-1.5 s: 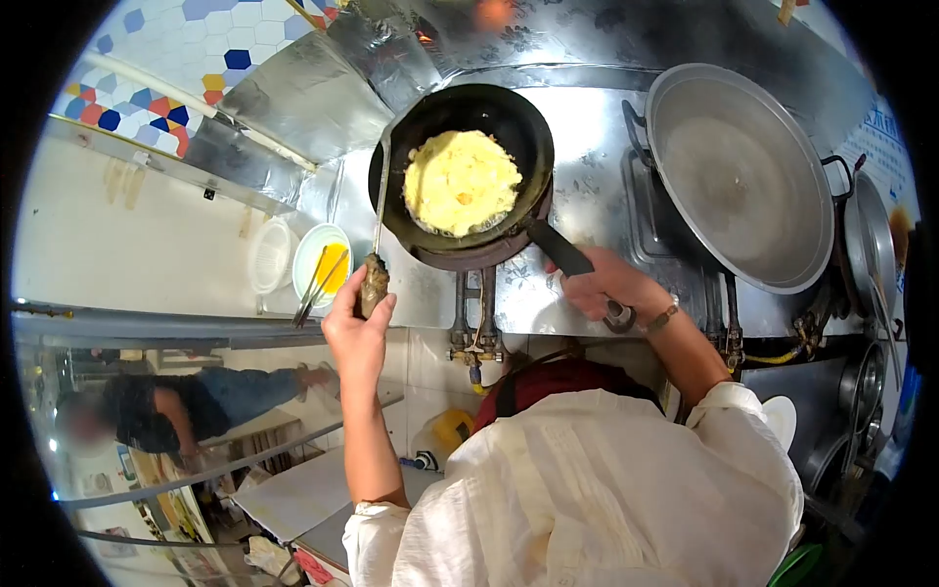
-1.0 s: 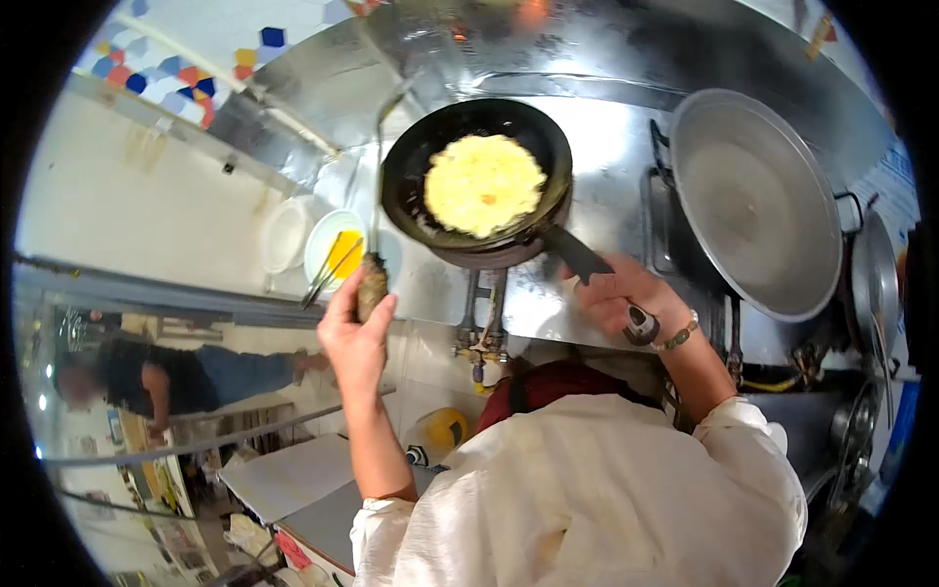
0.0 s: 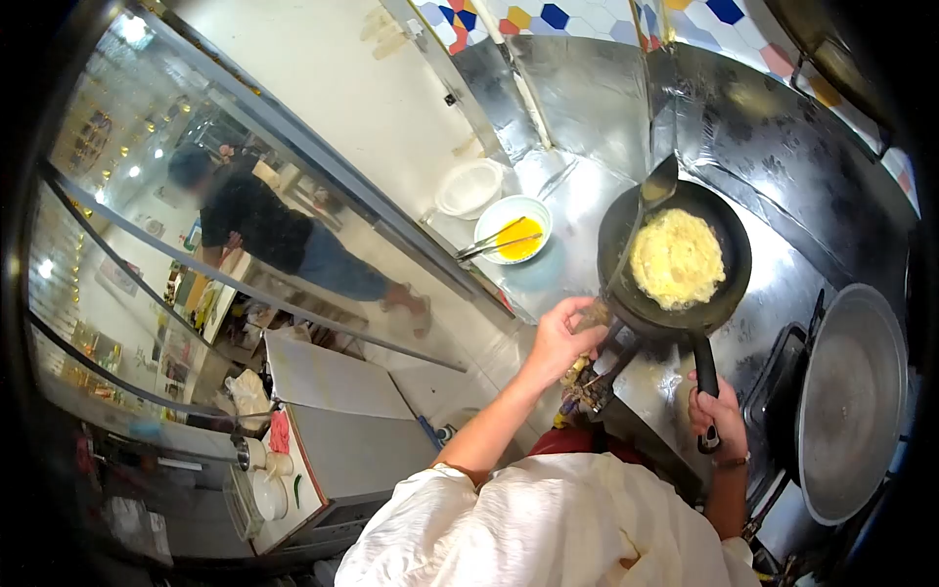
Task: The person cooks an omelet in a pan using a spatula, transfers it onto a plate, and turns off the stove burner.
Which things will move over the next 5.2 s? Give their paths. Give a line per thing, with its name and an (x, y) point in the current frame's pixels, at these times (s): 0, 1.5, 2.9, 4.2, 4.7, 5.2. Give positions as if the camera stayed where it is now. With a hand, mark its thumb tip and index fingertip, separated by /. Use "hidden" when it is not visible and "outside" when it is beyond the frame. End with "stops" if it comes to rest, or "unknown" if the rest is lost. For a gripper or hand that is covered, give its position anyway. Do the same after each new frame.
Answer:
metal spatula with wrapped handle: (628, 249) (612, 205) (612, 197) (635, 281) (611, 259) (633, 271)
omelet: (676, 258) (675, 257) (678, 260) (687, 262) (661, 208) (674, 266)
left hand: (605, 332)/(597, 304) (574, 217)/(576, 213) (581, 182)/(582, 171) (604, 297)/(610, 288) (587, 301)/(587, 284) (594, 331)/(594, 317)
right hand: (702, 393)/(694, 375) (698, 387)/(688, 375) (699, 389)/(699, 395) (694, 388)/(693, 388) (698, 387)/(698, 397) (751, 414)/(727, 401)

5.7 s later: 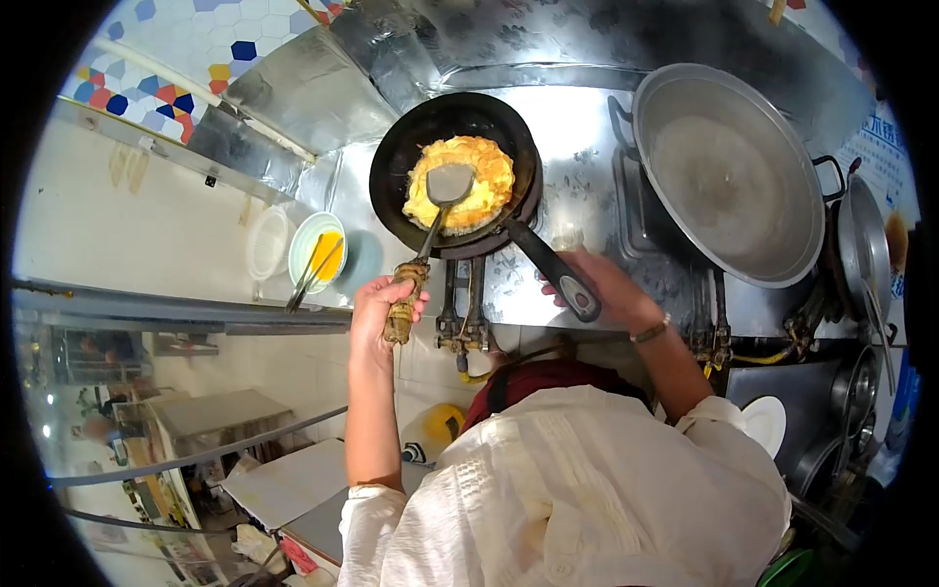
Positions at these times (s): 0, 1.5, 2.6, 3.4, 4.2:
metal spatula with wrapped handle: (428, 244) (415, 228) stops
left hand: (409, 282)/(410, 280) (418, 334)/(426, 337) (437, 339)/(441, 338) (436, 336)/(442, 337) (361, 305)/(365, 305)
right hand: (578, 245)/(544, 263) (603, 256)/(576, 270) (590, 301)/(571, 320) (616, 318)/(592, 333) (642, 290)/(607, 299)

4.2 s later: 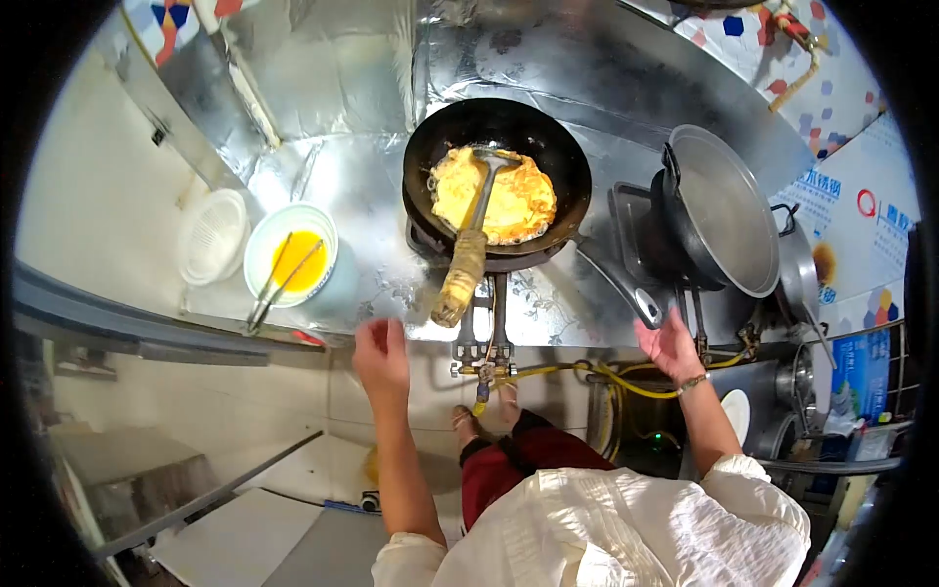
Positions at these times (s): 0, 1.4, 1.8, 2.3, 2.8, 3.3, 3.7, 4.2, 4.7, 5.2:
metal spatula with wrapped handle: (474, 227) (521, 174) (526, 186) (541, 181) (564, 186) (550, 202) (562, 199) (549, 223) (521, 283) (500, 285)
left hand: (393, 320)/(389, 323) (540, 217)/(525, 207) (541, 225)/(528, 218) (553, 207)/(548, 206) (570, 209)/(566, 209) (548, 234)/(545, 231) (563, 237)/(557, 230) (537, 290)/(541, 278) (514, 360)/(512, 343) (490, 349)/(491, 340)
right hand: (675, 303)/(642, 313) (630, 255)/(611, 272) (629, 255)/(606, 274) (636, 251)/(607, 272) (630, 254)/(609, 272) (630, 254)/(606, 274) (633, 253)/(602, 275) (633, 256)/(608, 277) (662, 291)/(636, 300) (686, 407)/(662, 406)

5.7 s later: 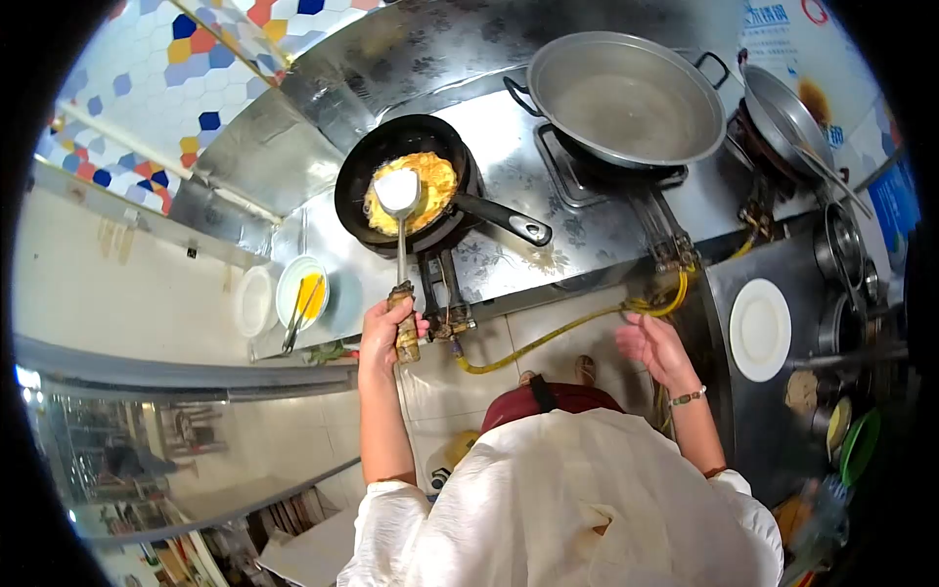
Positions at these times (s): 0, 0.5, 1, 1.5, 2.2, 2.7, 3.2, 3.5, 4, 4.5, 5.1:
metal spatula with wrapped handle: (402, 257) (408, 253) (397, 239) (390, 244) (379, 241) (392, 234) (394, 220) (397, 215) (399, 206) (400, 221) (400, 221)
left hand: (408, 300)/(407, 302) (424, 291)/(420, 294) (406, 286)/(403, 292) (395, 292)/(393, 293) (370, 308)/(356, 285) (384, 257)/(392, 265) (389, 239)/(398, 244) (399, 233)/(406, 239) (407, 245)/(381, 227) (402, 337)/(412, 349) (421, 329)/(431, 341)
right hand: (645, 315)/(627, 317) (621, 269)/(606, 276) (625, 264)/(611, 270) (603, 264)/(593, 273) (533, 200)/(533, 198) (497, 196)/(494, 222) (493, 199)/(486, 220) (494, 199)/(484, 223) (495, 196)/(485, 223) (527, 255)/(519, 266) (468, 316)/(472, 324)

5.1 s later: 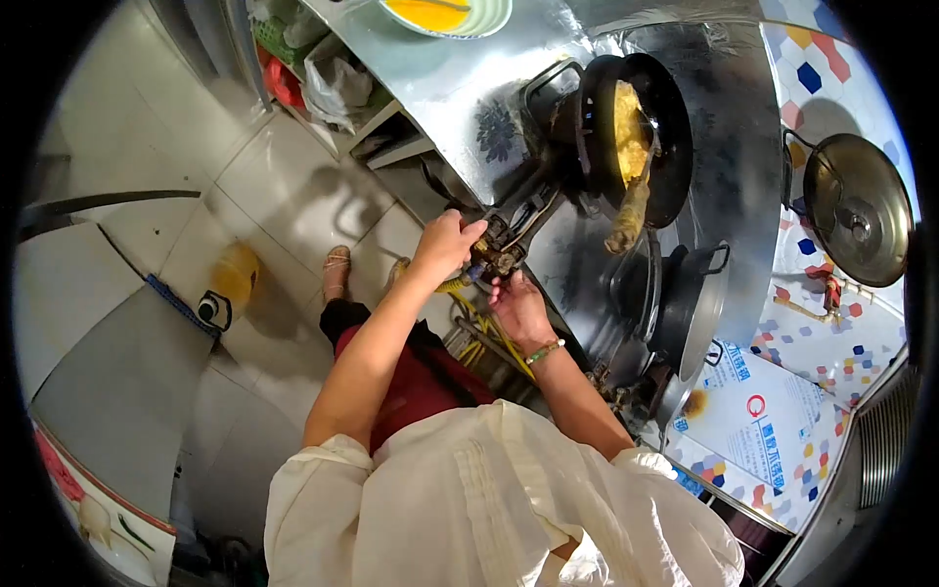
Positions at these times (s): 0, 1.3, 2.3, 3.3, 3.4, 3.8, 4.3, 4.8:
plastic cooking oil jug: (229, 286) (231, 295) (236, 348) (252, 319) stops
left hand: (485, 225)/(463, 237) (222, 336)/(218, 340) (250, 310)/(252, 315) (480, 230)/(470, 233) (483, 232)/(472, 235) (481, 229)/(471, 240) (489, 223)/(473, 237) (741, 331)/(738, 317)
right hand: (517, 269)/(506, 275) (528, 266)/(511, 267) (520, 269)/(509, 272) (507, 264)/(490, 276) (508, 264)/(491, 274) (505, 261)/(486, 271) (533, 267)/(500, 277) (701, 412)/(704, 403)

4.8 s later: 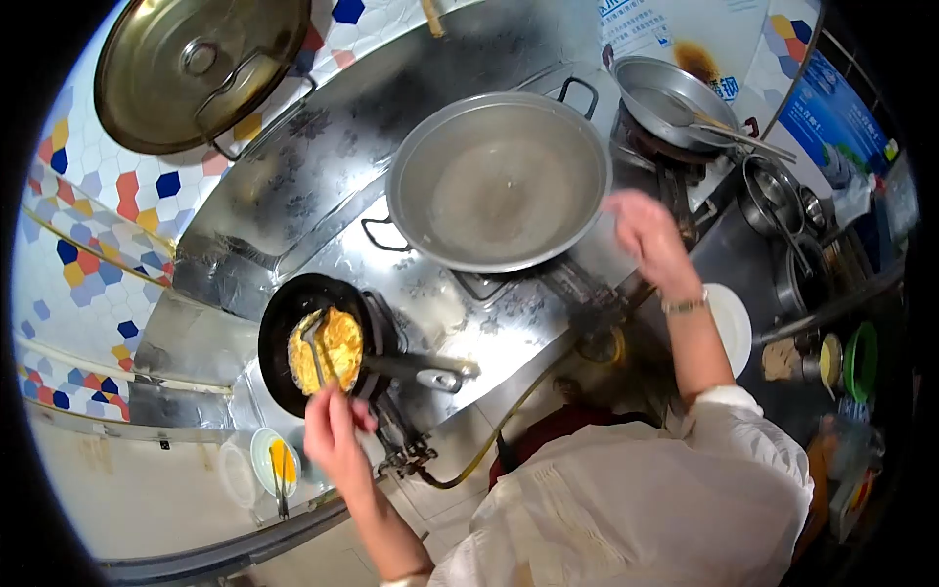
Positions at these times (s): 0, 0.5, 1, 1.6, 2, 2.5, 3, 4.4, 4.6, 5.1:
metal spatula with wrapped handle: (317, 360) (317, 360) (317, 360) (317, 360) (317, 360) (324, 384) (321, 412) (328, 370) (326, 397) (327, 395)
left hand: (336, 397)/(335, 382) (376, 234)/(379, 248) (373, 233)/(374, 243) (374, 229)/(378, 244) (263, 342)/(254, 342) (337, 431)/(314, 421) (304, 458)/(313, 451) (313, 403)/(324, 395) (310, 432)/(322, 426) (309, 436)/(321, 429)
right hand: (623, 213)/(604, 208) (582, 85)/(581, 100) (581, 91)/(578, 101) (583, 89)/(580, 100) (620, 67)/(604, 64) (419, 365)/(413, 364) (426, 342)/(433, 331) (403, 362)/(408, 378) (410, 355)/(415, 372) (406, 354)/(411, 375)

